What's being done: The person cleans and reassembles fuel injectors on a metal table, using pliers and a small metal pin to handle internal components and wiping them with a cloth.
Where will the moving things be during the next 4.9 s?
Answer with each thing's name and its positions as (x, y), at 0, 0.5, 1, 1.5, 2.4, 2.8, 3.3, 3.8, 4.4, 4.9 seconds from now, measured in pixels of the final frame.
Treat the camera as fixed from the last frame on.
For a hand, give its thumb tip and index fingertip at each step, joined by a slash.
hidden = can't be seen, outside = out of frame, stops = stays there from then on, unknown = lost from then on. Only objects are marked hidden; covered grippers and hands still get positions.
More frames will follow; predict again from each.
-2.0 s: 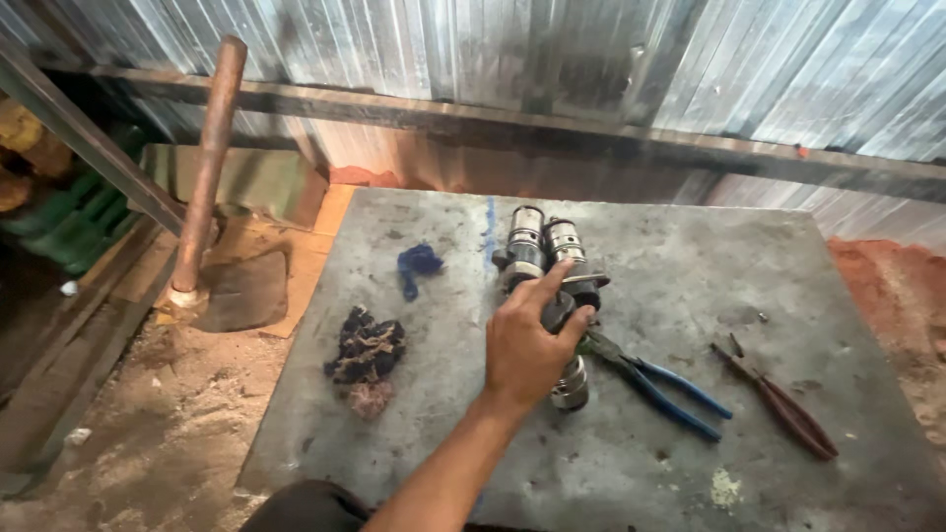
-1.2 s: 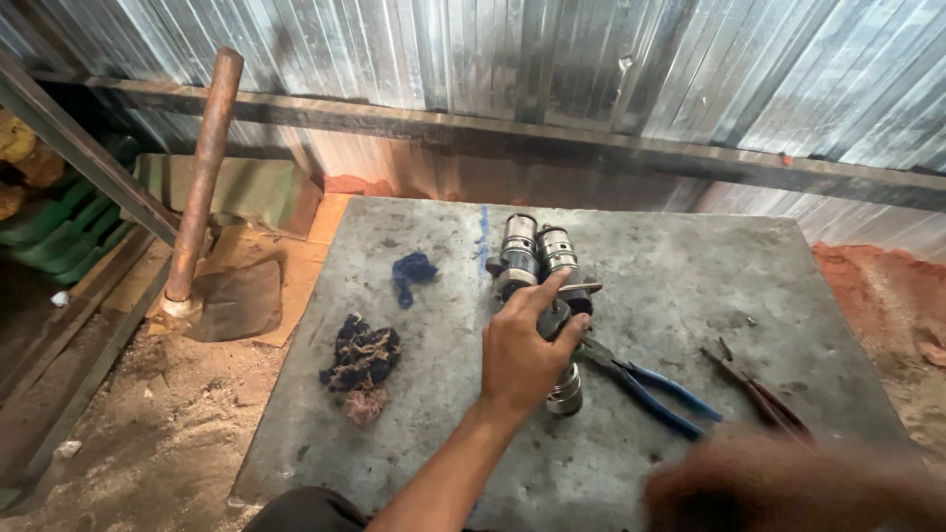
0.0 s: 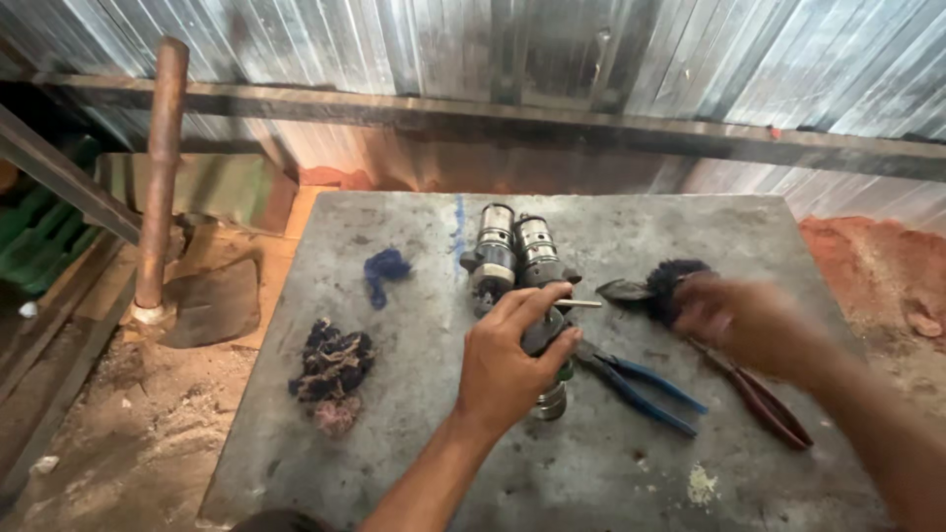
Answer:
fuel injector with green flange and round dark cap: (547, 362) (552, 366) (556, 364) (564, 360) (564, 357) (558, 354) (565, 361) (571, 370) (574, 366) (585, 370)
blue-handled pliers: (630, 380) (665, 402) (720, 351) (679, 332) (678, 326) (675, 320) (690, 331) (677, 341) (649, 419) (660, 438)
small L-shaped metal hex key: (576, 303) (599, 323) (589, 315) (607, 324) (590, 314) (586, 313) (602, 334) (624, 345) (627, 336) (633, 339)
left hand: (578, 332)/(567, 282) (593, 356)/(592, 299) (586, 345)/(579, 293) (600, 357)/(596, 295) (597, 357)/(585, 286) (607, 366)/(561, 305) (603, 391)/(583, 326) (607, 411)/(594, 336) (605, 401)/(588, 315) (616, 401)/(591, 318)
right hand: (684, 330)/(680, 308) (685, 424)/(651, 414) (747, 395)/(709, 351) (728, 348)/(675, 302) (722, 345)/(706, 302) (709, 344)/(712, 302) (708, 333)/(711, 306) (670, 365)/(666, 346) (646, 421)/(661, 413) (648, 332)/(638, 329)

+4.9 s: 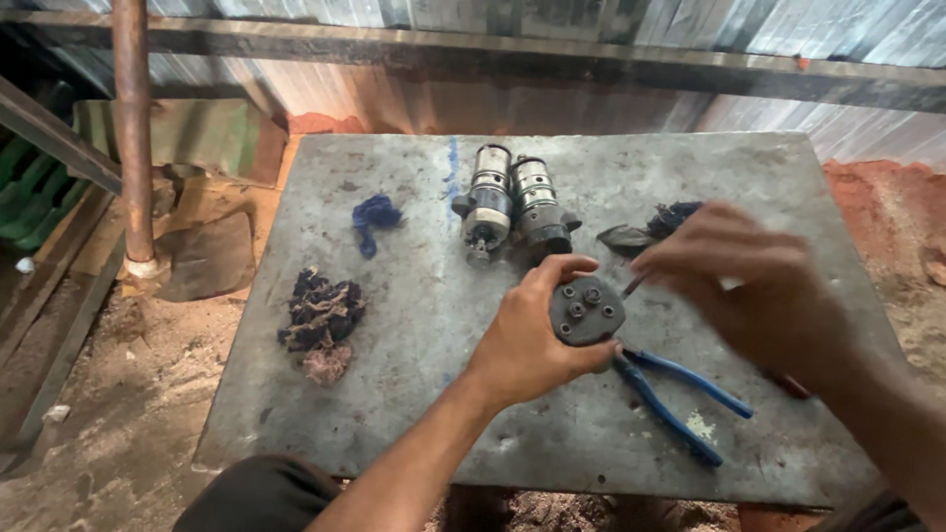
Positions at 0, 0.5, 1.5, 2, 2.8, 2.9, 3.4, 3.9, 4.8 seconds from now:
fuel injector with green flange and round dark cap: (584, 318) (598, 319) (601, 319) (591, 309) (599, 316) (590, 308) (543, 291) (522, 288) (516, 281)
silver fuel injector with pale band: (488, 198) (488, 198) (488, 198) (488, 198) (488, 198) (488, 198) (488, 198) (427, 190) (329, 199)
silver fuel injector with dark end: (540, 205) (540, 205) (540, 205) (540, 205) (540, 205) (540, 205) (529, 203) (476, 191) (388, 199)
small L-shaped metal hex key: (636, 282) (604, 284) hidden hidden (635, 253) (634, 290) (603, 324) stops
left hand: (616, 350)/(593, 264) (632, 346)/(599, 263) (632, 346)/(611, 271) (611, 323)/(588, 260) (628, 350)/(603, 272) (620, 338)/(590, 263) (580, 305)/(543, 252) (558, 291)/(517, 248) (549, 284)/(515, 250)
right hand: (653, 277)/(642, 274) (608, 284)/(605, 270) (627, 327)/(615, 307) (612, 321)/(605, 303) (666, 257)/(658, 243) (645, 289)/(651, 290) (533, 202)/(564, 194) (452, 201)/(481, 173) (415, 183)/(452, 142)

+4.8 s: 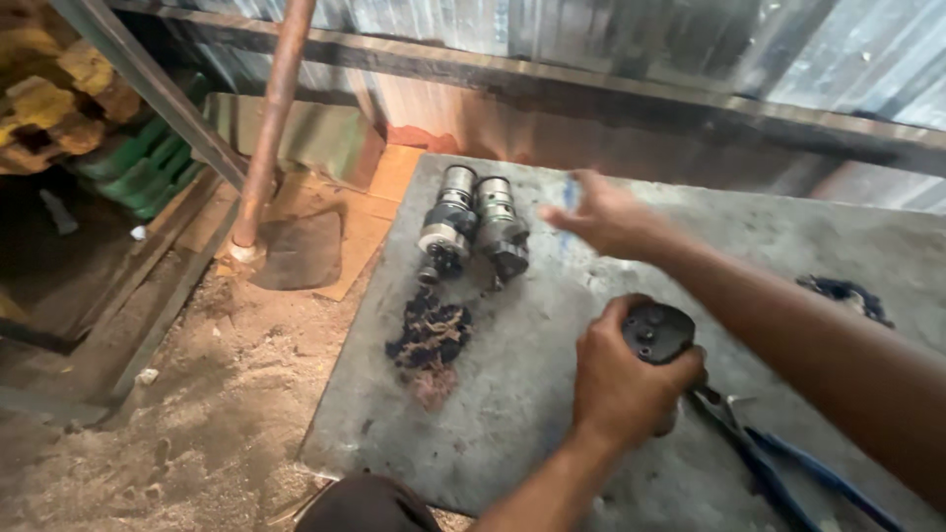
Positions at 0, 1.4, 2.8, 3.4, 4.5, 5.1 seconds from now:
fuel injector with green flange and round dark cap: (656, 343) (722, 390) (740, 393) (738, 387) stops
silver fuel injector with dark end: (500, 228) (500, 228) (500, 228) (500, 228) (529, 262) outside
left hand: (701, 355)/(656, 309) (461, 209)/(435, 200) outside outside (545, 274)/(518, 265) outside
right hand: (542, 218)/(577, 179) (707, 396)/(731, 348) (724, 399)/(752, 341) (721, 398)/(747, 336) (716, 387)/(739, 331) (721, 390)/(743, 336)

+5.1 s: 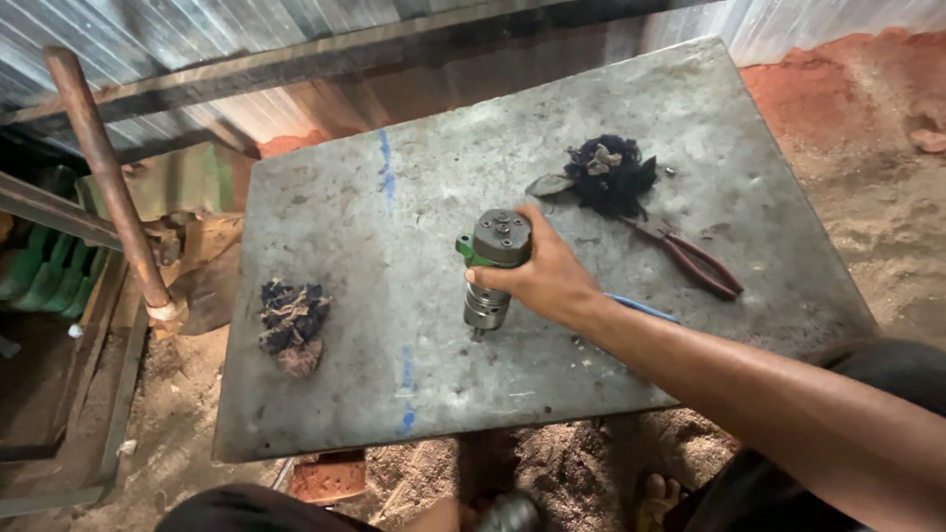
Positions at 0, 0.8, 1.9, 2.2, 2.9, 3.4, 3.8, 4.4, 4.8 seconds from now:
fuel injector with green flange and round dark cap: (495, 266) (497, 269) (474, 293) (439, 289) (451, 282) (466, 281) (471, 273) (474, 266) (495, 270)
small L-shaped metal hex key: hidden hidden hidden (507, 278) (507, 278) (507, 259) (507, 244) (422, 235) (435, 235)
left hand: outside/(488, 508) (468, 441)/(456, 394) (448, 370)/(389, 256) (470, 293)/(447, 250) (481, 293)/(448, 239) (497, 291)/(462, 235) (498, 280)/(465, 232) (502, 277)/(467, 226) (519, 283)/(488, 225)
right hand: (473, 277)/(500, 225) (474, 282)/(499, 230) (450, 329)/(477, 251) (542, 248)/(529, 220) (536, 260)/(525, 245) (527, 280)/(529, 263) (518, 230)/(515, 221) (489, 224)/(479, 211) (493, 224)/(483, 212)

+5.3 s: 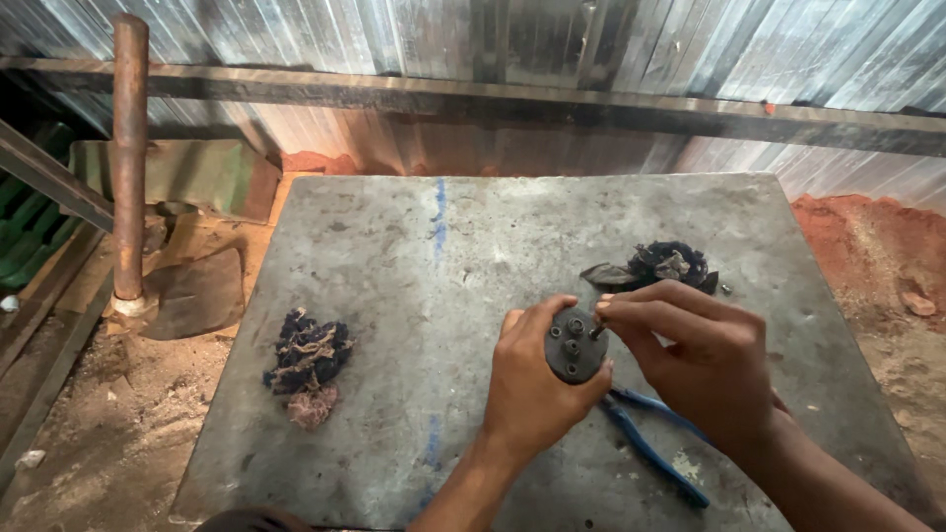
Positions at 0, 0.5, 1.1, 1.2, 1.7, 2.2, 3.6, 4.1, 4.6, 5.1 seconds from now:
fuel injector with green flange and round dark cap: (575, 349) (584, 357) (563, 345) (561, 343) (538, 337) (548, 344) (542, 334) (544, 334) (550, 340) (540, 336)
small L-shaped metal hex key: (599, 328) (578, 304) (588, 310) (595, 317) (554, 309) (556, 297) (568, 297) (570, 293) (571, 290) (577, 295)
left hand: (608, 366)/(573, 299) (612, 373)/(580, 303) (596, 361)/(558, 296) (593, 361)/(555, 296) (577, 348)/(533, 290) (582, 363)/(548, 296) (580, 351)/(536, 288) (583, 352)/(542, 291) (587, 360)/(548, 295) (580, 353)/(542, 292)
right hand: (612, 313)/(604, 303) (590, 309)/(593, 292) (595, 318)/(600, 314) (596, 315)/(595, 308) (587, 309)/(568, 285) (577, 277)/(563, 308) (585, 299)/(576, 300) (564, 322)/(568, 332) (602, 280)/(585, 282) (615, 285)/(598, 271)

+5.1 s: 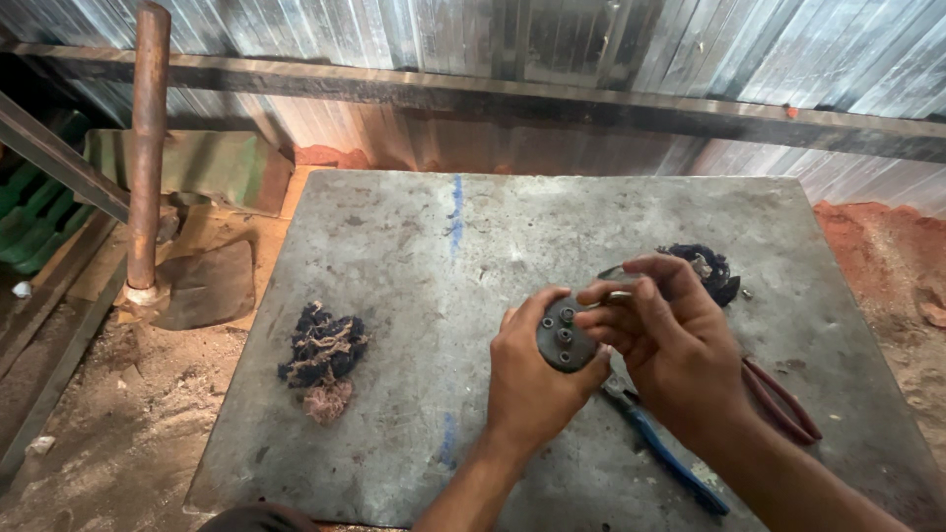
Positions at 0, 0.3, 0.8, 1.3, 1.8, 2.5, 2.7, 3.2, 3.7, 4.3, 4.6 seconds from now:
fuel injector with green flange and round dark cap: (566, 337) (587, 346) (563, 337) (589, 347) (565, 340) (557, 353) (557, 355) (555, 360) (557, 360) stops
small L-shaped metal hex key: (616, 296) (629, 296) (630, 297) (631, 298) (599, 309) (590, 301) (581, 311) (615, 301) (599, 301) (610, 318) (651, 265)
left hand: (607, 355)/(569, 292) (617, 366)/(587, 301) (609, 352)/(565, 290) (619, 365)/(588, 297) (604, 361)/(564, 292) (591, 362)/(587, 312) (589, 359)/(590, 320) (586, 347)/(589, 315) (590, 346)/(585, 324) (584, 348)/(589, 317) (583, 355)/(590, 338)
right hand: (646, 287)/(628, 272) (640, 270)/(628, 286) (580, 332)/(588, 331) (647, 269)/(634, 282) (623, 312)/(598, 301) (590, 343)/(594, 318) (588, 340)/(585, 323) (602, 328)/(591, 293) (586, 345)/(595, 329) (595, 330)/(572, 325) (629, 287)/(603, 293)

